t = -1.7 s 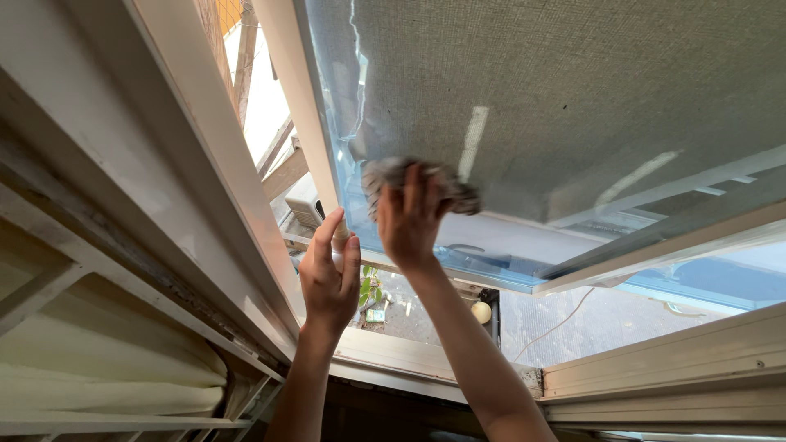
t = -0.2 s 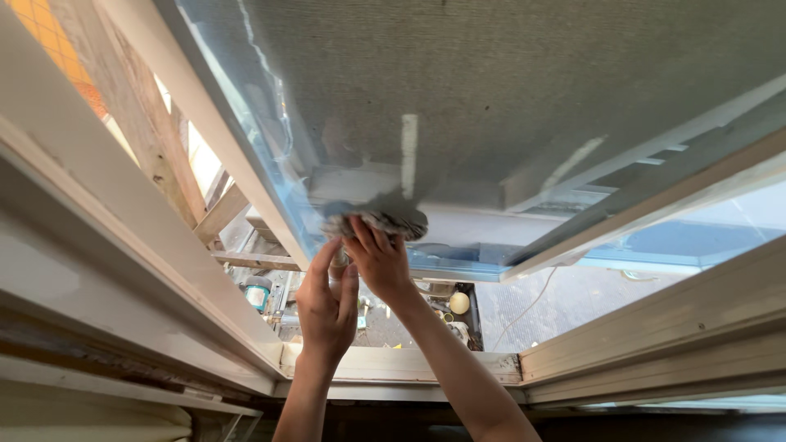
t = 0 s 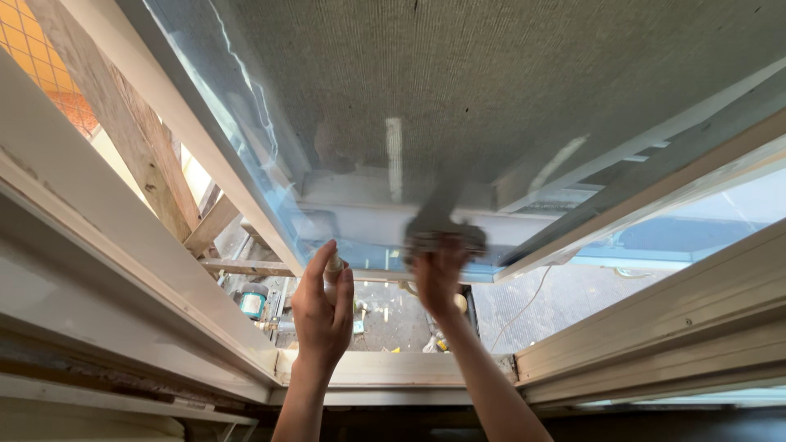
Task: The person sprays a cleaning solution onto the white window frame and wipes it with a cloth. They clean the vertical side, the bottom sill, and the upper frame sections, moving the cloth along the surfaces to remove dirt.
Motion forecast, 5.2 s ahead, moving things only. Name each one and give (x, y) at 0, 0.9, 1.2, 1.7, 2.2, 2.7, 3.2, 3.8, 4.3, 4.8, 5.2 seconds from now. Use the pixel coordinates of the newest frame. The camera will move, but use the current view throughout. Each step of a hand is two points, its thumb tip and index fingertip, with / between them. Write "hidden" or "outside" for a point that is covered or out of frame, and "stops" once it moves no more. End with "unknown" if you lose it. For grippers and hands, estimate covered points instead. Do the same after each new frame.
gray patterned cloth: (446, 241) (547, 203) (440, 233) (473, 160) (566, 174) (470, 219) (359, 160) (332, 98) (330, 101) (279, 157) (278, 162)
small white spray bottle: (332, 275) (380, 272) (386, 273) (375, 257) (328, 259) (313, 253) (268, 253) (252, 275) (210, 299) (204, 304) (205, 308)
left hand: (345, 271)/(332, 244) (392, 267)/(382, 240) (398, 270)/(387, 242) (388, 253)/(377, 223) (344, 252)/(331, 222) (328, 248)/(313, 217) (287, 245)/(265, 216) (271, 265)/(245, 236) (229, 287)/(204, 259) (225, 294)/(199, 267) (224, 297)/(199, 270)
right hand: (414, 252)/(416, 236) (485, 223)/(513, 208) (406, 248)/(412, 227) (416, 187)/(444, 148) (511, 180)/(554, 159) (415, 224)/(438, 198) (313, 189)/(324, 159) (275, 135)/(290, 96) (269, 131)/(279, 92) (239, 181)/(232, 162) (239, 180)/(232, 162)

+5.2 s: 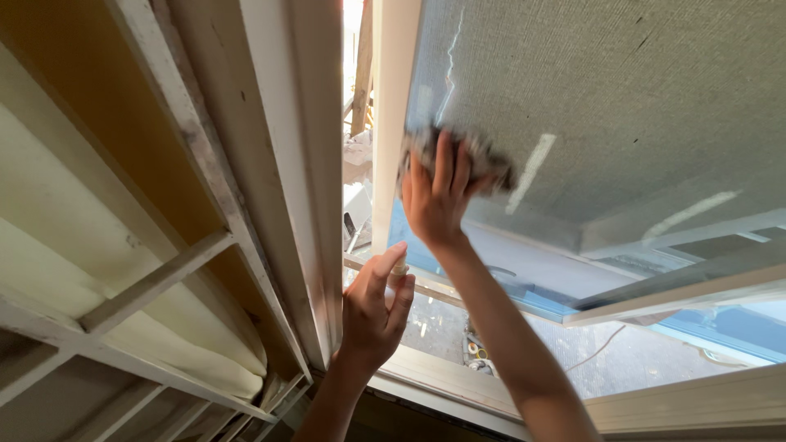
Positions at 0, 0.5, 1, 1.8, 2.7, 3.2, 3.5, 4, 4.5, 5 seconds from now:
gray patterned cloth: (454, 162) (440, 159) (532, 238) (614, 267) (585, 222) (708, 239) (559, 255) (785, 234) (778, 243) (703, 258)
small white spray bottle: (394, 280) (395, 278) (391, 296) (439, 290) (554, 270) (554, 268) (550, 269) (551, 276) (510, 262) (503, 261)
left hand: (410, 275)/(402, 245) (411, 275)/(404, 244) (408, 291)/(400, 260) (455, 289)/(451, 256) (562, 270)/(568, 237) (564, 267)/(571, 235) (560, 271)/(565, 238) (560, 276)/(563, 245) (522, 262)/(528, 230) (513, 260)/(520, 227)
right hand: (410, 168)/(414, 151) (391, 169)/(403, 139) (486, 239)/(502, 219) (564, 258)/(586, 250) (533, 229)/(561, 213) (639, 233)/(686, 215) (517, 265)/(534, 244) (708, 236)/(746, 211) (680, 237)/(733, 217) (627, 248)/(698, 224)

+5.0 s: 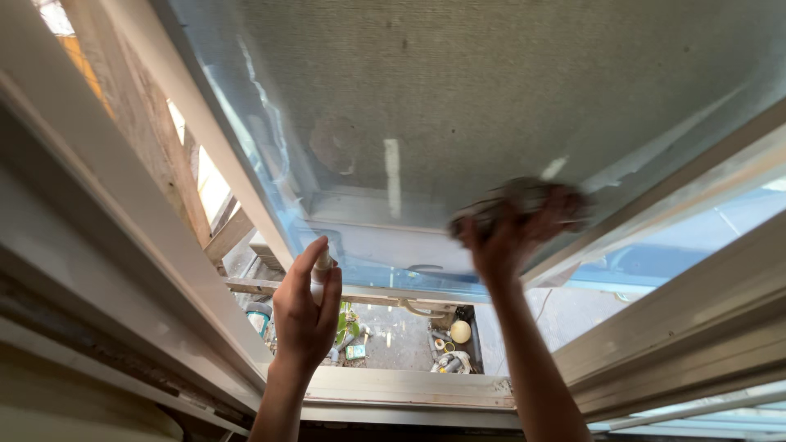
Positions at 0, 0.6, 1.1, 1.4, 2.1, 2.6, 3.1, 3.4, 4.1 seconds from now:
gray patterned cloth: (519, 209) (416, 211) (320, 179) (379, 211) (361, 260) (333, 239) (407, 275) (384, 245) (465, 252)
small white spray bottle: (321, 271) (266, 284) (251, 299) (245, 308) (255, 318) (256, 332) (270, 337) (302, 327) (356, 312)
left hand: (335, 267)/(323, 237) (284, 279)/(264, 250) (269, 293)/(250, 264) (263, 302)/(245, 273) (270, 312)/(255, 284) (270, 327)/(256, 300) (284, 336)/(270, 311) (315, 326)/(302, 300) (369, 311)/(358, 285)
right hand: (461, 218)/(507, 181) (363, 223)/(384, 191) (288, 203)/(291, 172) (342, 223)/(352, 196) (338, 279)/(333, 258) (304, 253)/(305, 236) (384, 292)/(386, 278) (349, 267)/(354, 245) (434, 263)/(448, 246)

